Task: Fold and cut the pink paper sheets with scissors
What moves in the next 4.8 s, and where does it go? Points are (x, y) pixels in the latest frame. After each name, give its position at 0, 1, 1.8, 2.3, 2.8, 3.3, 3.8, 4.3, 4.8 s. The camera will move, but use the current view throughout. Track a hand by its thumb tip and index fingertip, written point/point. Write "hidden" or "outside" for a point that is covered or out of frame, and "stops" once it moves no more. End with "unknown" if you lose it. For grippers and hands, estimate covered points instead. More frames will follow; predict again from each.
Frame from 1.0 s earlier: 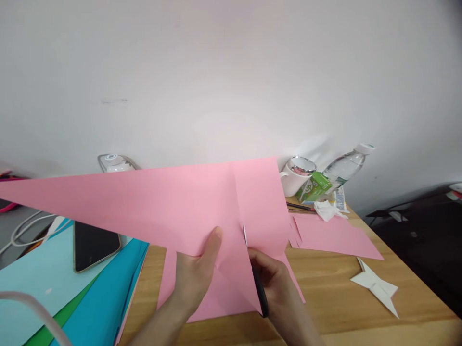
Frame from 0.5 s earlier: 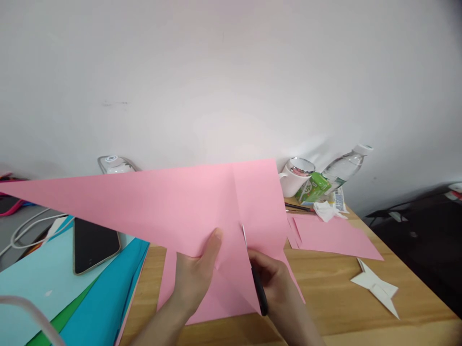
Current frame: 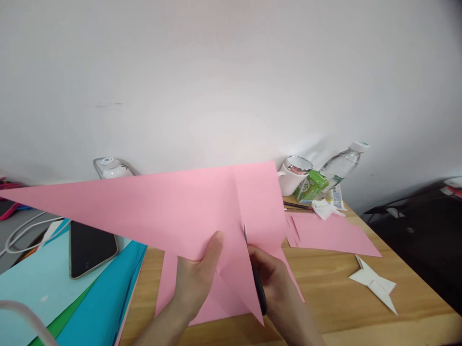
right hand: (225, 292)/(229, 259) (225, 289)/(228, 261) (225, 288)/(230, 256) (226, 283)/(233, 254) (226, 285)/(237, 260) (227, 283)/(239, 255) (228, 287)/(240, 257) (229, 282)/(241, 255) (229, 284)/(237, 250)

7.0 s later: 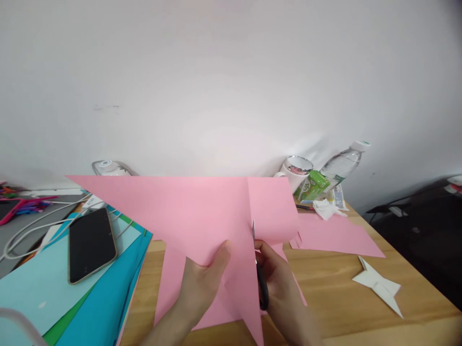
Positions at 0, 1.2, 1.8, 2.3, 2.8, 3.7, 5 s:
black-handled scissors: (259, 267) (261, 262) (261, 261) (261, 260) (263, 255) (265, 254) (267, 249)
folded pink paper triangle: (204, 229) (209, 231) (207, 231) (208, 231) (211, 234) stops
notched pink paper offcut: (274, 213) (279, 213) (278, 212) (279, 212) (283, 212) (283, 209) (288, 210)
left hand: (227, 240)/(223, 225) (230, 243)/(226, 228) (230, 242)/(226, 228) (231, 242)/(228, 232) (234, 244)/(231, 234) (238, 245)/(236, 233) (239, 246)/(236, 235)
right hand: (230, 289)/(248, 261) (235, 279)/(248, 249) (236, 271)/(250, 246) (235, 269)/(250, 245) (238, 264)/(252, 239) (240, 263)/(259, 247) (245, 258)/(264, 247)

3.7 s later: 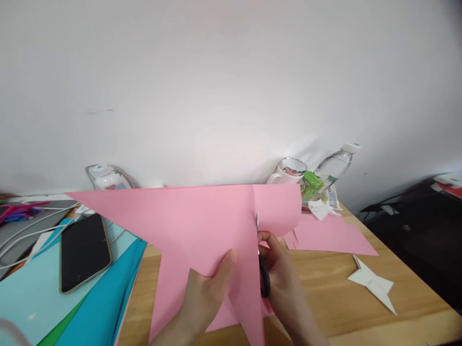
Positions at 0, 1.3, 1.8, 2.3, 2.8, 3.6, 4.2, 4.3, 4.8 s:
black-handled scissors: (261, 257) (264, 252) (265, 251) (265, 252) (266, 252) (264, 251) (269, 249) (270, 249) (278, 258)
folded pink paper triangle: (207, 239) (210, 239) (214, 238) (216, 239) (216, 239) (217, 239) (223, 240) (223, 240) (206, 239)
notched pink paper offcut: (279, 211) (283, 212) (282, 211) (283, 210) (282, 209) (278, 209) (281, 209) (281, 209) (269, 229)
left hand: (234, 248)/(233, 236) (235, 249)/(232, 238) (235, 252)/(230, 240) (237, 252)/(231, 236) (239, 253)/(234, 240) (239, 254)/(234, 241) (242, 256)/(235, 239) (241, 257)/(233, 238) (234, 247)/(228, 230)
right hand: (237, 267)/(255, 250) (242, 261)/(261, 250) (238, 260)/(260, 249) (239, 257)/(261, 249) (239, 257)/(261, 249) (240, 258)/(261, 246) (244, 258)/(266, 243) (244, 257)/(265, 242) (265, 272)/(262, 252)

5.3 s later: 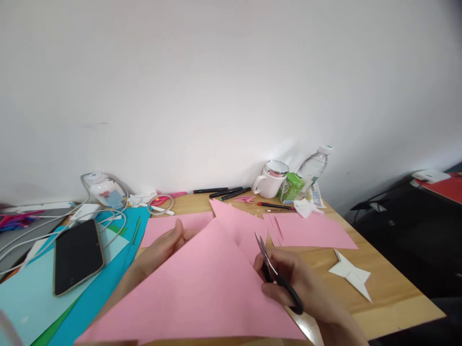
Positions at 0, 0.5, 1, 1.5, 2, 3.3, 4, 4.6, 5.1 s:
black-handled scissors: (274, 274) (281, 293) (269, 299) (271, 309) (266, 315) (251, 301) (254, 308) (249, 303) (250, 302)
folded pink paper triangle: (202, 298) (208, 328) (201, 334) outside outside outside outside outside outside
notched pink paper offcut: (235, 235) (231, 237) (232, 228) (239, 233) (242, 237) (245, 239) stops
left hand: (183, 221)/(206, 252) (221, 271)/(223, 285) (216, 269)/(225, 267) (229, 281)/(231, 280) (237, 300)/(245, 288) (228, 292)/(226, 293) (228, 299)/(223, 288) (228, 303)/(220, 294) (232, 304)/(229, 299)
right hand: (265, 294)/(263, 281) (273, 334)/(260, 299) (287, 338)/(266, 333) outside/(238, 327) outside/(231, 314) outside/(239, 331) outside/(232, 318) outside/(240, 320) outside/(237, 323)

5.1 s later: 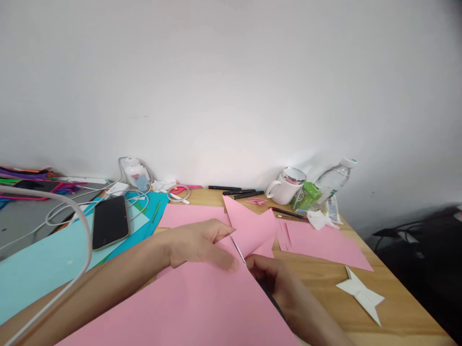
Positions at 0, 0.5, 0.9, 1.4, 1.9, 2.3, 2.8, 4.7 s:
black-handled scissors: (255, 277) (256, 276) (252, 267) (271, 242) (260, 236) (334, 236) (266, 257) (265, 262)
folded pink paper triangle: (198, 309) (199, 306) (197, 296) (170, 245) (193, 237) (194, 241) (194, 240) (159, 226)
notched pink paper offcut: (257, 233) (259, 233) (260, 233) (249, 240) (244, 237) (303, 236) (312, 241) (312, 241)
left hand: (241, 271)/(237, 269) (240, 272)/(237, 268) (240, 261)/(242, 258) (180, 214)/(185, 213) (183, 214)/(186, 207) (184, 216)/(187, 210) (181, 216)/(181, 209) (151, 203)/(153, 197)
right hand: (237, 321)/(241, 292) (235, 314)/(245, 285) (228, 289)/(238, 276) (261, 236)/(265, 233) (258, 245)/(257, 234) (329, 236)/(329, 231) (264, 261)/(263, 248) (220, 209)/(223, 203)

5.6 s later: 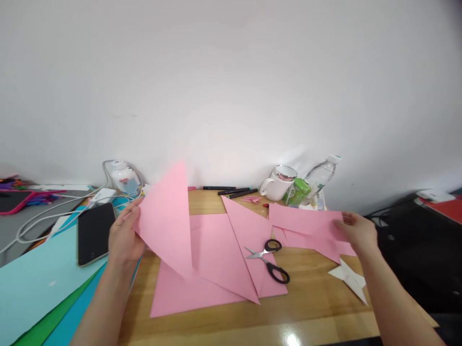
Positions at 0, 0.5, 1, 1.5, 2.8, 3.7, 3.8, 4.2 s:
folded pink paper triangle: (169, 217) (194, 230) (241, 221) (215, 253) (244, 229) (252, 223) (254, 223) (256, 208)
pink paper strip: (262, 220) (303, 222) stops
folded pink paper triangle: (250, 235) (250, 235) (250, 235) (250, 235) (250, 235) (260, 222) (263, 224) (267, 210)
folded pink paper triangle: (215, 263) (215, 263) (215, 263) (181, 251) (230, 242) (242, 223) (240, 219) (220, 180)
left hand: (143, 209)/(142, 200) (174, 213)/(181, 203) (206, 281)/(210, 226) (183, 253)/(194, 223) (202, 247)/(204, 224) (239, 224)/(241, 223) (246, 226)/(247, 227) (235, 220)/(225, 200)

